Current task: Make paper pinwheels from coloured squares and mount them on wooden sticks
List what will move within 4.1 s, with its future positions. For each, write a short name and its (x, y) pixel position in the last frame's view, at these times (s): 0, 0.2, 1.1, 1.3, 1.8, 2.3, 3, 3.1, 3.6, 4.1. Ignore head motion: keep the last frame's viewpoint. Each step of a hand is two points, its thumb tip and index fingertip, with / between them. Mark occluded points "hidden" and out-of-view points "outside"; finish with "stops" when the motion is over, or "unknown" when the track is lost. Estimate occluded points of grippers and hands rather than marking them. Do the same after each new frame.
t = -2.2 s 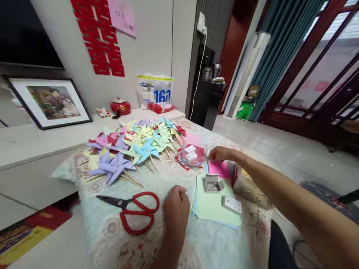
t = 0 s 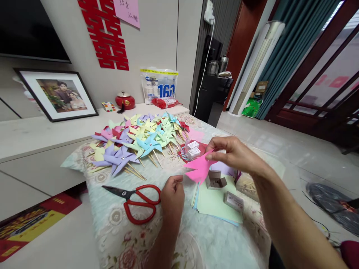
bright pink paper square: (199, 167) (178, 182) (181, 180) (181, 180) (180, 181) (181, 185) (182, 195) stops
right hand: (206, 157)/(209, 159) (189, 172)/(193, 172) (190, 173)/(191, 174) (187, 177)/(191, 177) (186, 179)/(185, 171) (186, 179)/(185, 180) (184, 188)/(183, 177) (184, 187)/(184, 177) (183, 187)/(183, 180) (183, 185)/(187, 190)

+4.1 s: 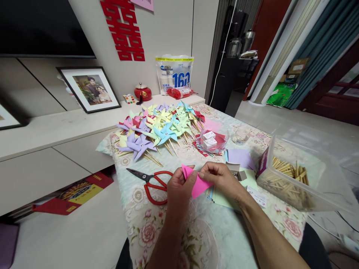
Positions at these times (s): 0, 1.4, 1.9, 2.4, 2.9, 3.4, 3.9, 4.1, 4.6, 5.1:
bright pink paper square: (196, 183) (195, 185) (199, 189) (198, 176) (203, 177) (203, 176) (203, 176) (202, 177) stops
left hand: (198, 171)/(194, 168) (197, 170)/(197, 173) (203, 175)/(205, 173) (182, 165)/(195, 165) (211, 180)/(202, 166) (206, 175)/(200, 166) (205, 176)/(199, 166) (203, 174)/(197, 165) (197, 172)/(195, 174) (196, 173)/(194, 175)
right hand: (198, 174)/(202, 179) (197, 178)/(199, 177) (198, 178)/(196, 177) (202, 167)/(204, 168) (205, 167)/(205, 165) (205, 167)/(206, 165) (206, 167)/(206, 165) (203, 168)/(205, 163) (200, 169)/(204, 174) (200, 169)/(204, 174)

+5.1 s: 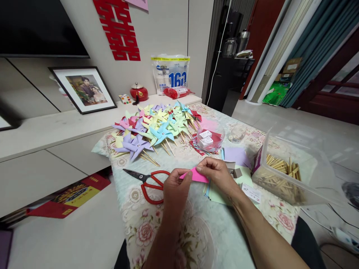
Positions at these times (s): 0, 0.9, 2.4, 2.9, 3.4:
bright pink paper square: (196, 176) (193, 175) (196, 219) (194, 217) (184, 195)
red-handled scissors: (149, 182) (149, 182) (149, 182) (155, 181) (160, 180)
left hand: (192, 172)/(191, 174) (191, 173)/(188, 177) (196, 191)/(193, 192) (188, 198)/(192, 200) (182, 185)/(181, 180)

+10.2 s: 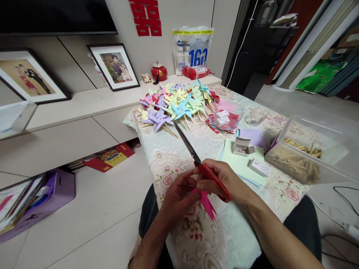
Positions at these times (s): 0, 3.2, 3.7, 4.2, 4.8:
bright pink paper square: (205, 202) (195, 197) (195, 195) (197, 197) (200, 201)
red-handled scissors: (201, 166) hidden (238, 230) (200, 182) (175, 152)
left hand: (201, 194)/(197, 171) (189, 188)/(189, 190) (190, 188)/(190, 191) (191, 189)/(191, 193) (195, 192)/(193, 196)

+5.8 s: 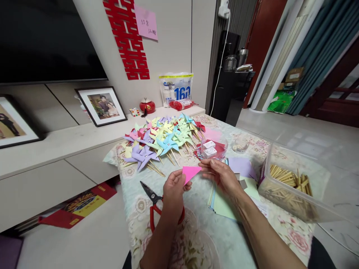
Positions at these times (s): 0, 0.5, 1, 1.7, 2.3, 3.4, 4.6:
bright pink paper square: (190, 173) (197, 181) (198, 183) (201, 188) (201, 189) (200, 183) (198, 185)
left hand: (187, 172)/(185, 171) (190, 179)/(192, 176) (192, 180)/(192, 177) (195, 182)/(195, 181) (195, 183)/(195, 182) (201, 186)/(197, 177) (196, 185)/(196, 180)
right hand: (209, 159)/(202, 161) (200, 174)/(197, 170) (200, 176)/(196, 172) (200, 177)/(195, 175) (201, 178)/(195, 176) (200, 173)/(199, 173) (199, 171)/(201, 178)

